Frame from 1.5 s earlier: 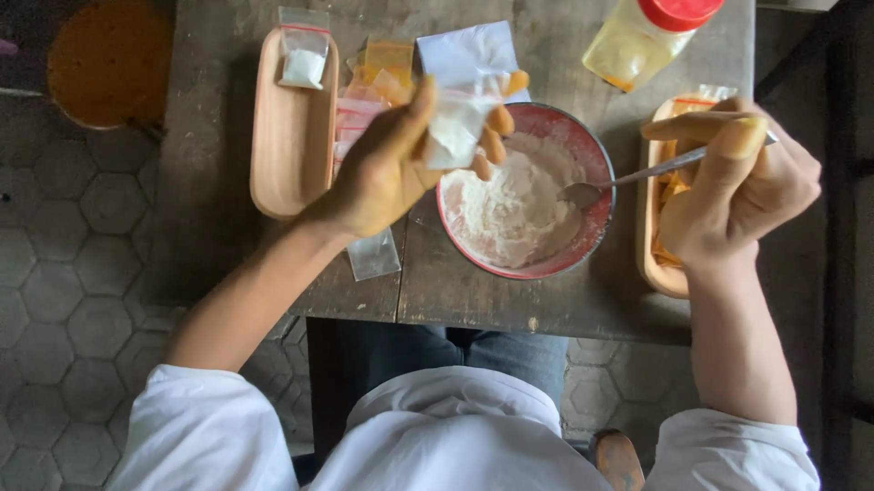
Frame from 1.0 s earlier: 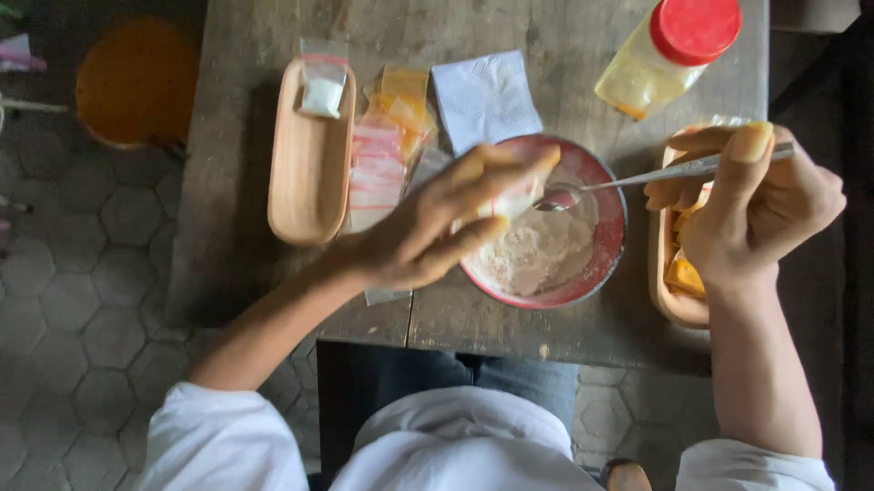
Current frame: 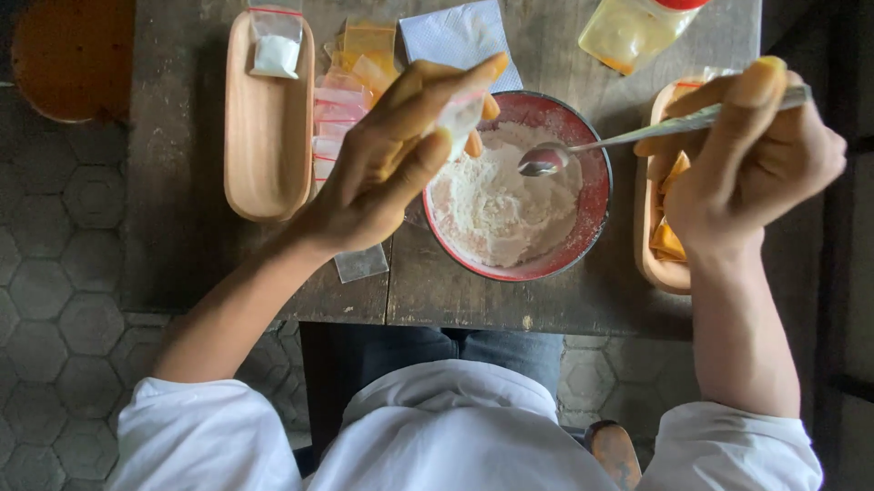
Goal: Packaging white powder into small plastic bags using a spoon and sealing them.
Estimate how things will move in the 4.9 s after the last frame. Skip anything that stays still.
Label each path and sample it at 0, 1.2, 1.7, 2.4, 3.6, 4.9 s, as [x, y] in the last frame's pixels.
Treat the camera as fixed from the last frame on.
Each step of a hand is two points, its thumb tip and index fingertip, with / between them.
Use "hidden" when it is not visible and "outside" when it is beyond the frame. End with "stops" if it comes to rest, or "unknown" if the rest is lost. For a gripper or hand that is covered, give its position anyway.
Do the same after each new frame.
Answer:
metal spoon: [645, 132] [710, 113] [701, 122] [691, 130] [684, 135] [598, 257]
small clear zip bag of white powder: [460, 120] [484, 171] [491, 182] stops
left hand: [440, 139]/[494, 65] [509, 209]/[510, 123] [516, 217]/[521, 136] [517, 221]/[521, 137] [518, 216]/[520, 134] [513, 224]/[520, 137]
right hand: [771, 78]/[691, 107] outside/[773, 88] outside/[816, 77] [862, 66]/[812, 84] [853, 68]/[749, 126] [654, 413]/[681, 340]

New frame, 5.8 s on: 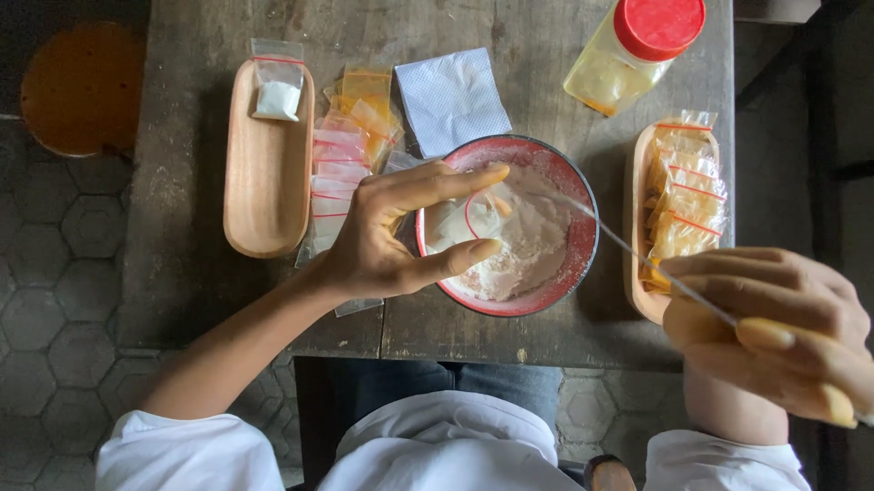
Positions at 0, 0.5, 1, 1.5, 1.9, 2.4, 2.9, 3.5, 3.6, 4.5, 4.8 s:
metal spoon: [642, 259] [628, 218] [599, 191] [578, 195] [608, 186] [653, 158] [644, 186] [587, 290] [613, 263] [617, 199] [601, 194]
small clear zip bag of white powder: [468, 220] [468, 221] [470, 221] [471, 219] [469, 216] [476, 204] [475, 213] [477, 206] [471, 202] [409, 145] [415, 149]
left hand: [494, 249]/[499, 174] [489, 250]/[495, 178] [490, 251]/[497, 176] [492, 249]/[498, 176] [489, 244]/[496, 171] [493, 232]/[493, 156] [501, 236]/[501, 162] [489, 233]/[494, 157] [484, 227]/[491, 151] [363, 110]/[466, 104] [373, 114]/[476, 112]
right hand: [792, 391]/[745, 330] [733, 199]/[677, 204] [664, 131]/[620, 177] [624, 137]/[599, 180] [695, 100]/[642, 153] [815, 97]/[745, 118] [800, 140]/[719, 179] [653, 380]/[667, 379] [703, 391]/[686, 373] [715, 157]/[660, 192] [668, 148]/[626, 181]

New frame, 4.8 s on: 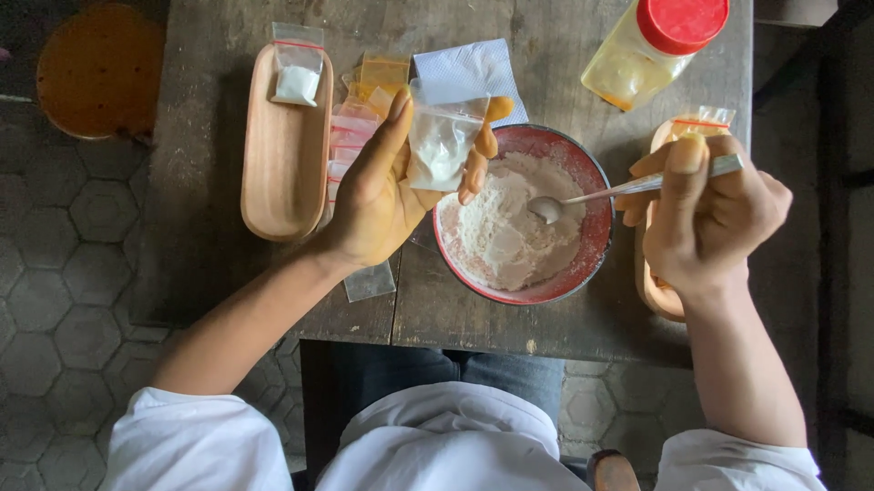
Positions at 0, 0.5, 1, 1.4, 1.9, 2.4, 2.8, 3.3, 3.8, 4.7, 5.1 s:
metal spoon: [623, 188] [626, 184] [673, 164] [652, 162] [670, 152] [678, 155] [673, 154] [674, 156] [626, 222] [548, 286] [560, 288]
small clear zip bag of white powder: [442, 138] [441, 136] [491, 181] [493, 188] [498, 191] [498, 182] [498, 181] [500, 188] [497, 188] [465, 160] [470, 164]
left hand: [405, 100]/[503, 102] [407, 98]/[494, 94] [503, 212]/[520, 133] [519, 214]/[514, 158] [522, 219]/[519, 161] [522, 205]/[518, 151] [520, 206]/[517, 148] [523, 212]/[520, 153] [519, 217]/[521, 160] [434, 131]/[436, 183] [445, 150]/[424, 190]
right hand: [693, 143]/[647, 176] [715, 132]/[660, 172] [823, 108]/[737, 152] [737, 116]/[697, 141] [778, 94]/[716, 139] [830, 110]/[750, 140] [817, 103]/[738, 136] [824, 111]/[744, 146] [638, 235]/[724, 240] [543, 315]/[548, 294] [475, 462]/[486, 422]

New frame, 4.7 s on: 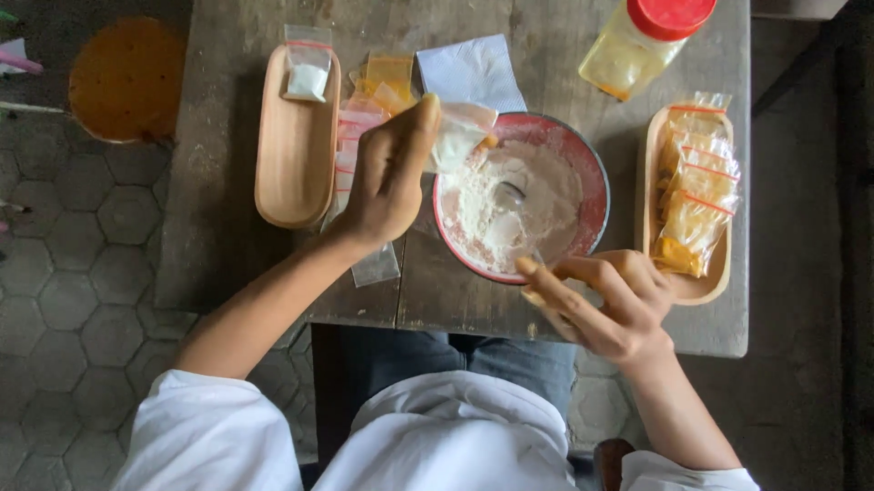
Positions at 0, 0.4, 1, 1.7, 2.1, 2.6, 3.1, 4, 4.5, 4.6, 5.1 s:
small clear zip bag of white powder: [457, 136] [459, 136] [445, 294] [481, 284] [488, 290] [494, 277] [498, 281] [480, 304] [475, 307] [459, 322] [469, 312]
left hand: [426, 108]/[432, 160] [433, 121]/[418, 164] [420, 279]/[433, 296] [470, 292]/[484, 287] [504, 330]/[510, 268] [498, 320]/[494, 242] [499, 326]/[505, 260] [485, 350]/[481, 263] [477, 336]/[478, 258] [474, 338]/[478, 259] [430, 354]/[478, 262]
right hand: [536, 288]/[541, 268] [471, 432]/[482, 393] [492, 278]/[480, 273] [506, 281]/[503, 274] [513, 275]/[512, 276] [514, 268]/[514, 274] [515, 278]/[516, 271] [509, 302]/[508, 293] [494, 316]/[489, 305] [484, 325]/[477, 311] [481, 315]/[479, 307]

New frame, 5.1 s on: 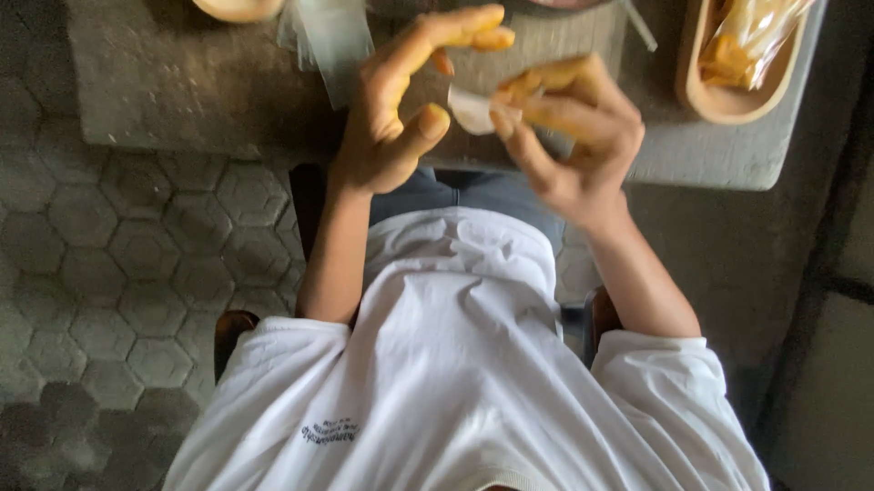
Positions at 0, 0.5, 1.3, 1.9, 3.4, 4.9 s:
small clear zip bag of white powder: [477, 110] [483, 91] [474, 62] [516, 53] [502, 91] [502, 107]
left hand: [434, 124]/[494, 23] [497, 104]/[502, 17] [505, 76]/outside [512, 94]/[522, 58] [484, 79]/[500, 69] [498, 81]/[506, 69]
right hand: [492, 112]/[489, 105] [506, 86]/[505, 80] [505, 60]/[496, 48] [526, 64]/[530, 67] [488, 108]/[500, 88] [509, 85]/[516, 79]

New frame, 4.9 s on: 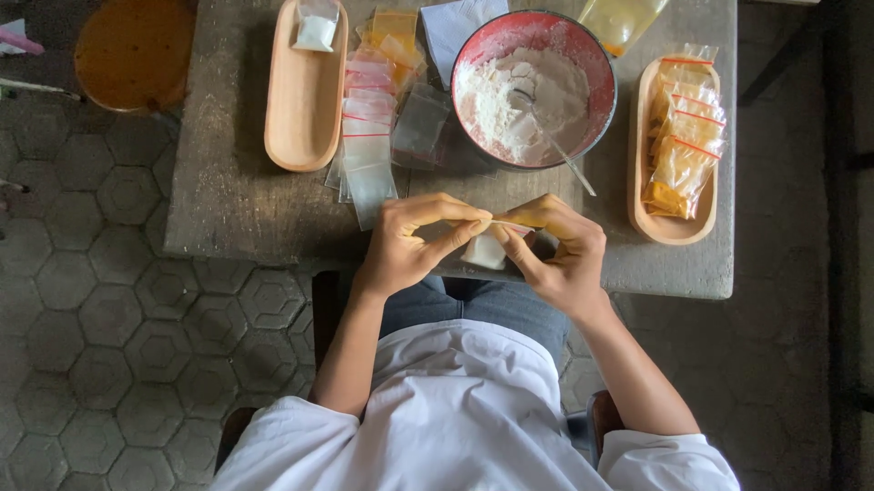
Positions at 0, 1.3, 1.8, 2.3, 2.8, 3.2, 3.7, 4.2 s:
small clear zip bag of white powder: [489, 243] [499, 216] [497, 219] [492, 227] [484, 219] [491, 227] [498, 232] [489, 228]
left hand: [485, 226]/[489, 218] [498, 236]/[506, 208] [483, 225]/[497, 213] [485, 222]/[495, 217] [485, 223]/[491, 212] [489, 225]/[492, 218] [482, 226]/[485, 222] [467, 224]/[469, 190]
right hand: [494, 227]/[499, 223] [500, 222]/[509, 225] [495, 224]/[512, 206] [495, 222]/[506, 220] [503, 218]/[512, 219] [505, 223]/[511, 228] [496, 228]/[504, 223] [500, 234]/[498, 231]

